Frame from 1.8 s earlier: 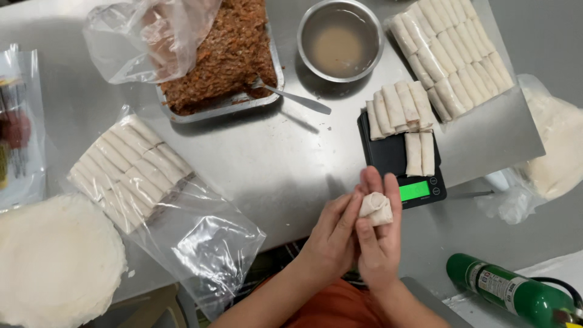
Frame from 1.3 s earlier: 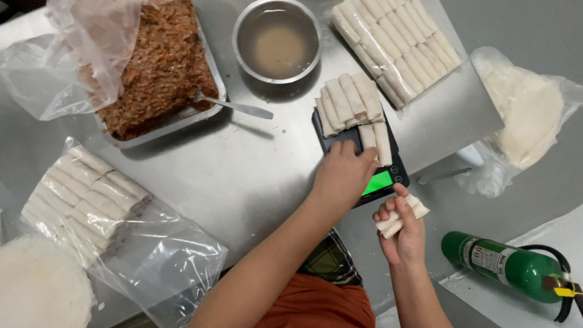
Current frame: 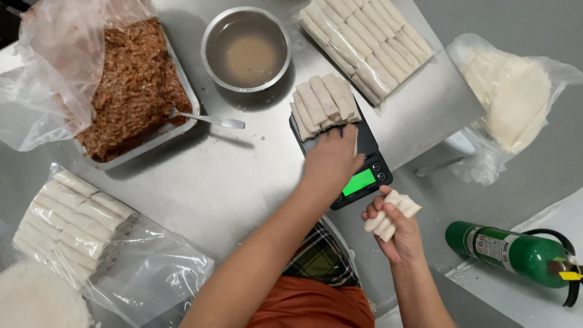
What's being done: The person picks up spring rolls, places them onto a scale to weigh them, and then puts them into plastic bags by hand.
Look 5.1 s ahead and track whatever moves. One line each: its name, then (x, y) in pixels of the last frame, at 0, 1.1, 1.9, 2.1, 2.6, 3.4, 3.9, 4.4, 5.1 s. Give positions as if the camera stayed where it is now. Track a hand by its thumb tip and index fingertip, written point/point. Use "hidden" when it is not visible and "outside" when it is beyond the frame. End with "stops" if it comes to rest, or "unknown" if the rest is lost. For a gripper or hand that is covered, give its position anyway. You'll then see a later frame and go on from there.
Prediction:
bunch of spring rolls: (392, 215) (383, 219) (354, 204) (354, 203) (351, 185) (355, 188) (365, 182) (298, 195) outside
left hand: (363, 162)/(350, 145) (360, 206)/(366, 183) (313, 108)/(321, 93) (319, 104)/(309, 101) (300, 174)/(306, 149) (312, 141)/(316, 124) (297, 130)/(300, 109) (208, 213)/(241, 184) outside
right hand: (386, 210)/(383, 193) (378, 208)/(373, 193) (348, 200)/(348, 183) (349, 198)/(348, 181) (348, 181)/(344, 160) (353, 184)/(351, 166) (364, 178)/(360, 161) (294, 198)/(284, 177) outside

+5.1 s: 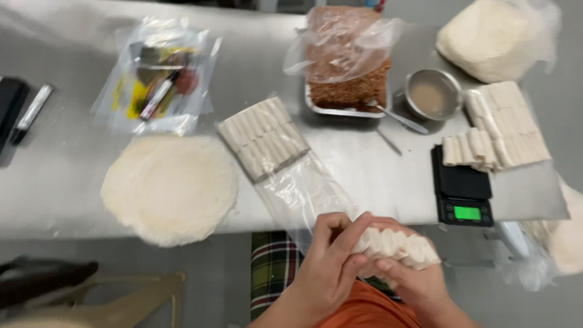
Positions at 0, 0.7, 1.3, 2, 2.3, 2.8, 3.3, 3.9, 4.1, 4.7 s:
bunch of spring rolls: (394, 248) (358, 197) (363, 270) (288, 189) (285, 189) (285, 188) (286, 187) (293, 180) (293, 181) (293, 185)
left hand: (360, 260)/(366, 219) (343, 192)/(355, 205) (326, 260)/(320, 228) (332, 252)/(346, 243) (326, 252)/(340, 246) (329, 254)/(340, 251) (334, 258)/(337, 255) (320, 210)/(315, 176) (317, 218)/(312, 176) (462, 157)/(469, 153)
right hand: (380, 264)/(373, 230) (349, 237)/(385, 205) (377, 288)/(364, 242) (295, 209)/(312, 178) (296, 214)/(306, 175) (286, 216)/(306, 175) (300, 214)/(305, 174) (318, 200)/(310, 183) (351, 244)/(339, 234) (485, 152)/(487, 140)

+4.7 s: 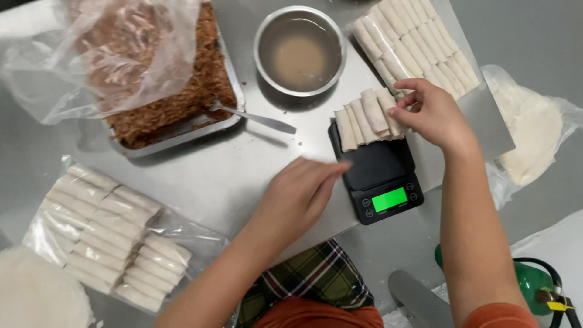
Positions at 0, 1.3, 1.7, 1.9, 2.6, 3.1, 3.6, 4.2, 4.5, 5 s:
bunch of spring rolls: (390, 111) (343, 264) (334, 290) (331, 293) (343, 298) (406, 230) (402, 235) (356, 300) (346, 311) outside
left hand: (336, 182)/(346, 171) (322, 252)/(310, 228) (295, 269)/(309, 240) (303, 288)/(309, 251) (341, 291)/(337, 271) (338, 238)/(349, 223) (337, 152)/(328, 137) (327, 294)/(330, 272) (329, 315)/(328, 294) (317, 327)/(315, 316)
right hand: (393, 119)/(395, 95) (349, 253)/(334, 211) (348, 268)/(324, 230) (351, 275)/(333, 239) (354, 295)/(342, 246) (422, 224)/(417, 201) (406, 226)/(393, 204) (362, 270)/(338, 232) (346, 282)/(329, 243) outside/(299, 254)

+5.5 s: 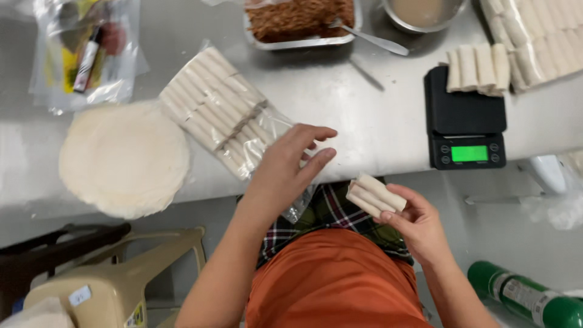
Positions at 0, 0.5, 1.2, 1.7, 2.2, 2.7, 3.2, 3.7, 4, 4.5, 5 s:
bunch of spring rolls: (375, 197) (342, 171) (300, 139) (274, 114) (275, 110) stops
bunch of spring rolls: hidden hidden hidden hidden hidden hidden (509, 69) (498, 71) (492, 94) (520, 117) (492, 121)
clear plastic bag of spring rolls: (235, 128) (242, 127) (236, 122) (237, 118) (240, 116) stops
left hand: (338, 165)/(340, 143) (345, 164)/(344, 165) (354, 166)/(354, 167) (349, 163)/(349, 162) (355, 171)/(356, 172) (350, 162)/(356, 157) (384, 109)/(410, 90) (459, 97)/(478, 54) (444, 100)/(472, 69) (467, 101)/(483, 80) (473, 133)/(493, 107)
right hand: (384, 223)/(392, 194) (338, 196)/(344, 173) (307, 155)/(316, 132) (290, 142)/(305, 115) (295, 148)/(301, 124) (305, 199)/(317, 207) (515, 84)/(516, 81) (493, 79)/(506, 63) (487, 103)/(500, 85) (518, 118)/(517, 102) (480, 137)/(476, 119)

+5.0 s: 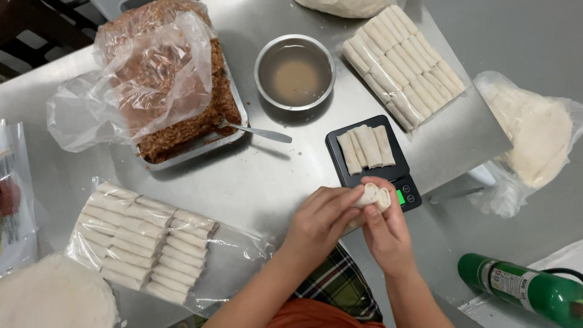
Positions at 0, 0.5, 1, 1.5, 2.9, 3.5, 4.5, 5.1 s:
bunch of spring rolls: (373, 197) (394, 210) (381, 203) (386, 205) (378, 197) (409, 211) outside outside
left hand: (359, 215)/(362, 194) (359, 164)/(377, 154) (367, 190)/(369, 173) (345, 161)/(353, 156) (358, 179)/(361, 164) (351, 167)/(370, 154) outside outside
right hand: (371, 211)/(366, 188) (389, 201)/(388, 190) (374, 195)/(373, 177) (378, 200)/(376, 184) (373, 190)/(375, 188) (406, 209)/(401, 194) (243, 297)/(234, 249) outside/(128, 319)

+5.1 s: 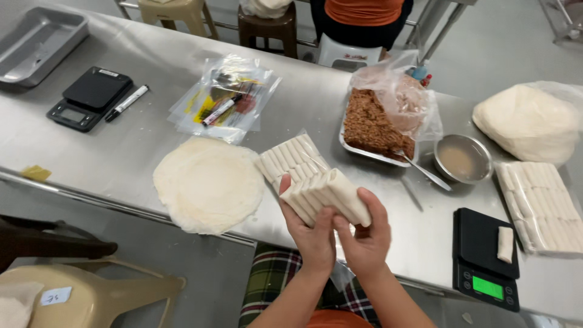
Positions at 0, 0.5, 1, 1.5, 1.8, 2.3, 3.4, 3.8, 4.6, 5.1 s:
bunch of spring rolls: (326, 199) (418, 243) (379, 272) (335, 225) (330, 207) (333, 217) (328, 220) stops
spring roll: (505, 244) (505, 244) (505, 244) hidden hidden hidden (387, 301) (352, 246) (372, 270) (392, 291)
clear plastic bag of spring rolls: (299, 169) (314, 197) (314, 195) (324, 194) (322, 187) (318, 207) (328, 203) (329, 196) (342, 188) (349, 193)
left hand: (327, 211)/(289, 183) (358, 246)/(352, 216) (364, 276)/(381, 246) (382, 273)/(391, 267) (388, 272)/(398, 271) (331, 221)/(330, 194) (389, 300)/(398, 249) (404, 271)/(409, 269) (401, 271)/(410, 271) (393, 288)/(394, 277)
right hand: (339, 226)/(363, 197) (409, 269)/(451, 243) (383, 297)/(384, 257) (343, 255)/(360, 222) (335, 228)/(353, 203) (334, 239)/(340, 214) (391, 323)/(389, 313) (371, 286)/(368, 278) (380, 287)/(376, 277) (419, 322)/(404, 304)

